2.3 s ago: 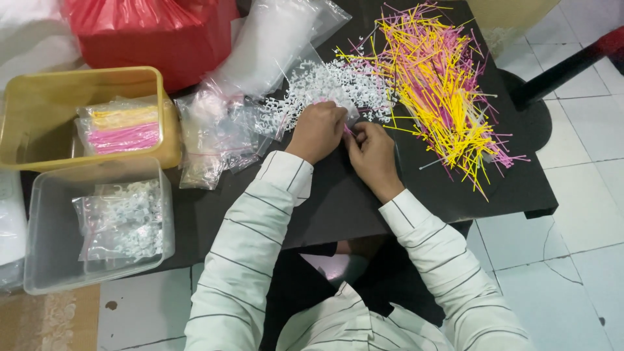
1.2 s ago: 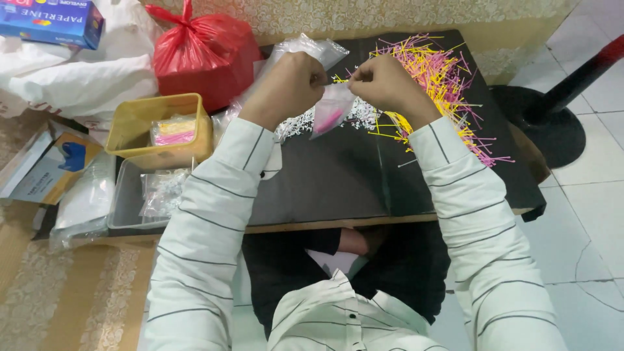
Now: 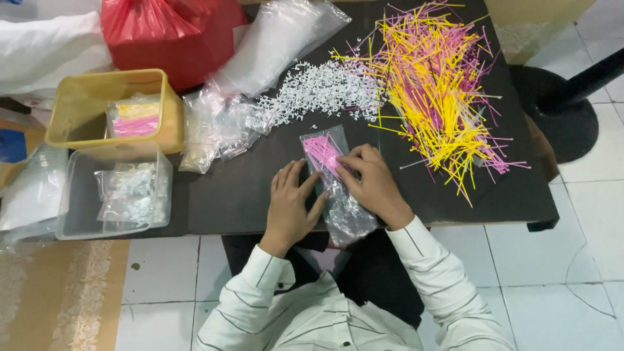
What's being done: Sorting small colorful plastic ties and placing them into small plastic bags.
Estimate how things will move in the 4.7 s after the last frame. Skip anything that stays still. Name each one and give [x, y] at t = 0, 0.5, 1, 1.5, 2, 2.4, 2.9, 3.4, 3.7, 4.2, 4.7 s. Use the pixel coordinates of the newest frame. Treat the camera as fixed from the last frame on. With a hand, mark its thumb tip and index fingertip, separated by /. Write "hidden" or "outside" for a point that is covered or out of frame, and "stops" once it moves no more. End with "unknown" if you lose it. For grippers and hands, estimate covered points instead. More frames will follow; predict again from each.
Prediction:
bunch of pink plastic ties: [324, 155] [316, 154] [320, 149] [324, 145] [329, 144] [330, 144] [337, 146] [339, 143] [340, 144] [338, 149] [337, 150]
left hand: [327, 194]/[320, 174] [305, 188]/[305, 167] [299, 192]/[303, 164] [307, 194]/[314, 170] [314, 201]/[320, 181] [320, 202]/[323, 182] [330, 178]/[330, 159] [337, 183]/[341, 162] [340, 186]/[337, 157] [329, 174]/[318, 153] [320, 248]/[333, 203]
right hand: [338, 170]/[337, 162] [308, 186]/[318, 148] [304, 177]/[320, 140] [316, 180]/[328, 142] [317, 162]/[343, 130] [318, 177]/[330, 136] [353, 154]/[355, 144] [343, 151]/[355, 140] [353, 153]/[357, 140] [360, 154]/[362, 146] [364, 222]/[354, 184]

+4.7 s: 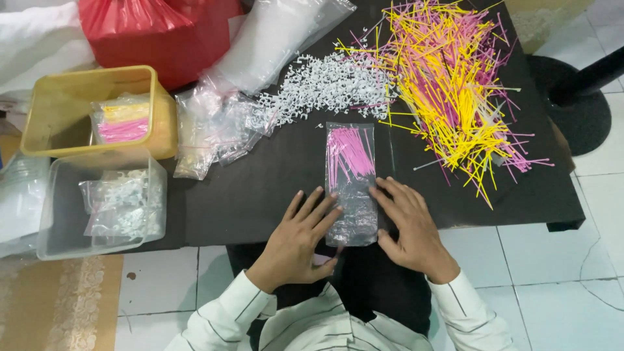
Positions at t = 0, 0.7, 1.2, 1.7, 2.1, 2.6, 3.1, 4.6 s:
small clear plastic bag: [351, 183] [355, 175] [351, 166] [352, 170] [352, 167] [354, 167] [352, 164] [341, 196]
bunch of pink plastic ties: [349, 153] [353, 160] [339, 140] [328, 134] [331, 132] [330, 133] [330, 132] [332, 166]
left hand: [333, 259]/[346, 212] [342, 201]/[348, 199] [363, 232]/[355, 182] [369, 163]/[366, 132] [370, 166]/[364, 131] [370, 168]/[363, 133] [371, 167]/[363, 132] [335, 244]/[354, 220]
right hand: [379, 231]/[368, 190] [377, 209]/[381, 184] [375, 212]/[374, 204] [357, 238]/[378, 209] [344, 244]/[364, 220] [346, 244]/[385, 211] [351, 239]/[377, 205] [370, 252]/[380, 211]

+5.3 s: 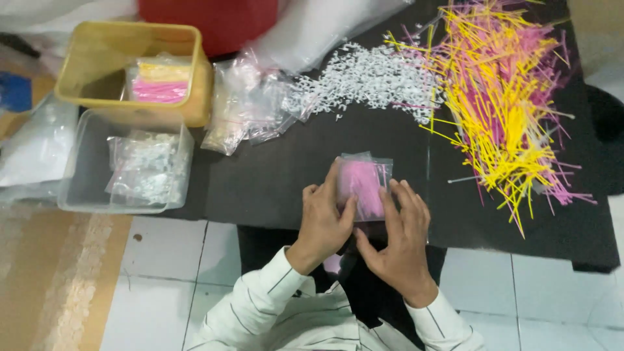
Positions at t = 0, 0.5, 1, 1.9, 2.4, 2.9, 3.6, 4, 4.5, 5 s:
small clear plastic bag: [364, 187] [357, 168] [120, 45] [165, 71] stops
bunch of pink plastic ties: [364, 187] [351, 177] [120, 46] [166, 73] stops
left hand: [354, 197]/[342, 159] [341, 197]/[305, 128] [102, 37]/outside [375, 163]/[378, 145] [411, 122]/[415, 109] [389, 107]/[388, 106] [406, 136]/[407, 130] [408, 133]/[410, 129] [452, 133]/[452, 129] [438, 116]/[440, 132]
right hand: [359, 228]/[383, 191] [386, 163]/[379, 166] [190, 46]/[186, 55] [400, 169]/[397, 162] [404, 170]/[400, 166] [404, 166]/[401, 164] [412, 167]/[409, 164] [462, 158]/[470, 157] [475, 152]/[473, 156] [459, 142]/[466, 137]

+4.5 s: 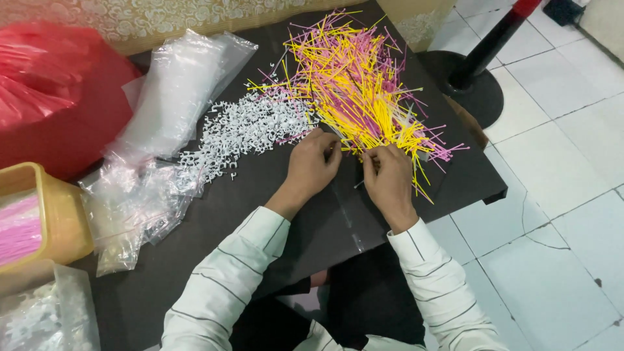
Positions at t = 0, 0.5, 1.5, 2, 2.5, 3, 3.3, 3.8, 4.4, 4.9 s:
bunch of yellow plastic ties: hidden [319, 144] [323, 142] [325, 136] [301, 128] [311, 128] [323, 150] [286, 154] [306, 156] [315, 154]
left hand: [339, 147]/[339, 144] [320, 139]/[331, 150] [324, 147]/[325, 145] [324, 145]/[328, 150] [299, 126]/[312, 130] [315, 133]/[328, 134] [322, 159]/[334, 167] [281, 147]/[295, 148] [304, 147]/[315, 150] [319, 152]/[331, 156]
right hand: [366, 154]/[366, 158] [346, 154]/[350, 148] [336, 143]/[338, 141] [343, 133]/[342, 125] [375, 111]/[370, 119] [314, 159]/[314, 159] [327, 148]/[322, 124] [306, 151]/[323, 143] [322, 152]/[329, 157] [320, 176]/[324, 181]

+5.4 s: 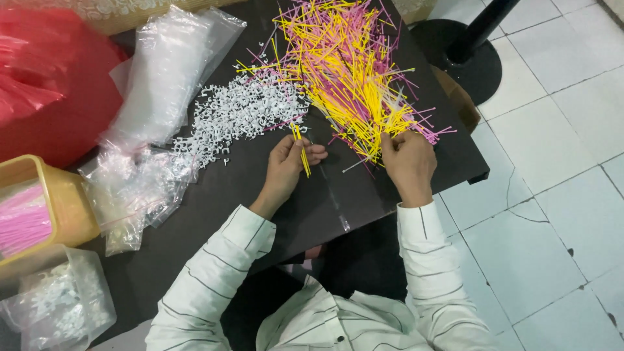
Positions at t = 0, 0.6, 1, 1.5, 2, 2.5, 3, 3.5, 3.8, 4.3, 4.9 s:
bunch of yellow plastic ties: [301, 150] [302, 152] [303, 151] [311, 142] [308, 142] [308, 145] [307, 150] [294, 136] [289, 132] [285, 133] [280, 141]
left hand: [300, 139]/[310, 143] [300, 142]/[310, 145] [301, 140]/[311, 143] [307, 136]/[317, 137] [308, 134]/[316, 131] [308, 139]/[321, 139] [310, 140]/[321, 143] [288, 124]/[301, 124] [281, 121]/[291, 119] [277, 119]/[288, 119] [272, 129]/[285, 128]
right hand: [382, 137]/[388, 149] [385, 129]/[387, 135] [385, 117]/[384, 127] [315, 128]/[318, 136] [309, 138]/[311, 136] [322, 126]/[321, 106] [315, 135]/[302, 117] [308, 152]/[303, 137] [305, 162]/[303, 164] [303, 161]/[303, 169] [340, 130]/[343, 137]

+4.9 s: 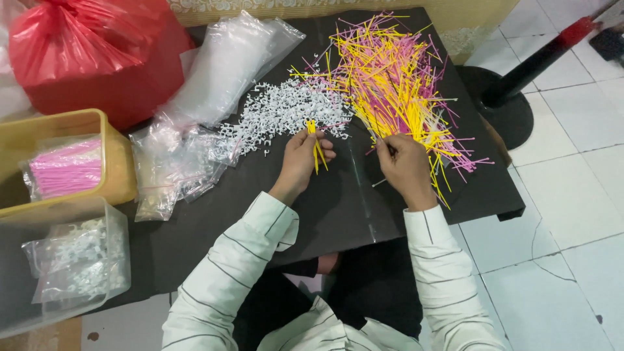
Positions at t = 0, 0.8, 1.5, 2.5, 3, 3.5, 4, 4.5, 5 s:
bunch of yellow plastic ties: [317, 146] [297, 150] [304, 163] [297, 168] stops
left hand: [312, 133]/[323, 134] [295, 156]/[292, 161] [311, 170]/[290, 162] [381, 146]/[383, 142] [392, 146]/[391, 142] [394, 146]/[396, 142] [399, 156]/[398, 154] [402, 159]/[404, 160] [406, 158]/[408, 161]
right hand: [378, 142]/[379, 151] [329, 190]/[328, 186] [367, 195]/[364, 189] [430, 141]/[428, 138] [422, 138]/[425, 135] [423, 151]/[425, 148] [444, 143]/[445, 142] [405, 165]/[408, 162] [404, 168]/[404, 166]

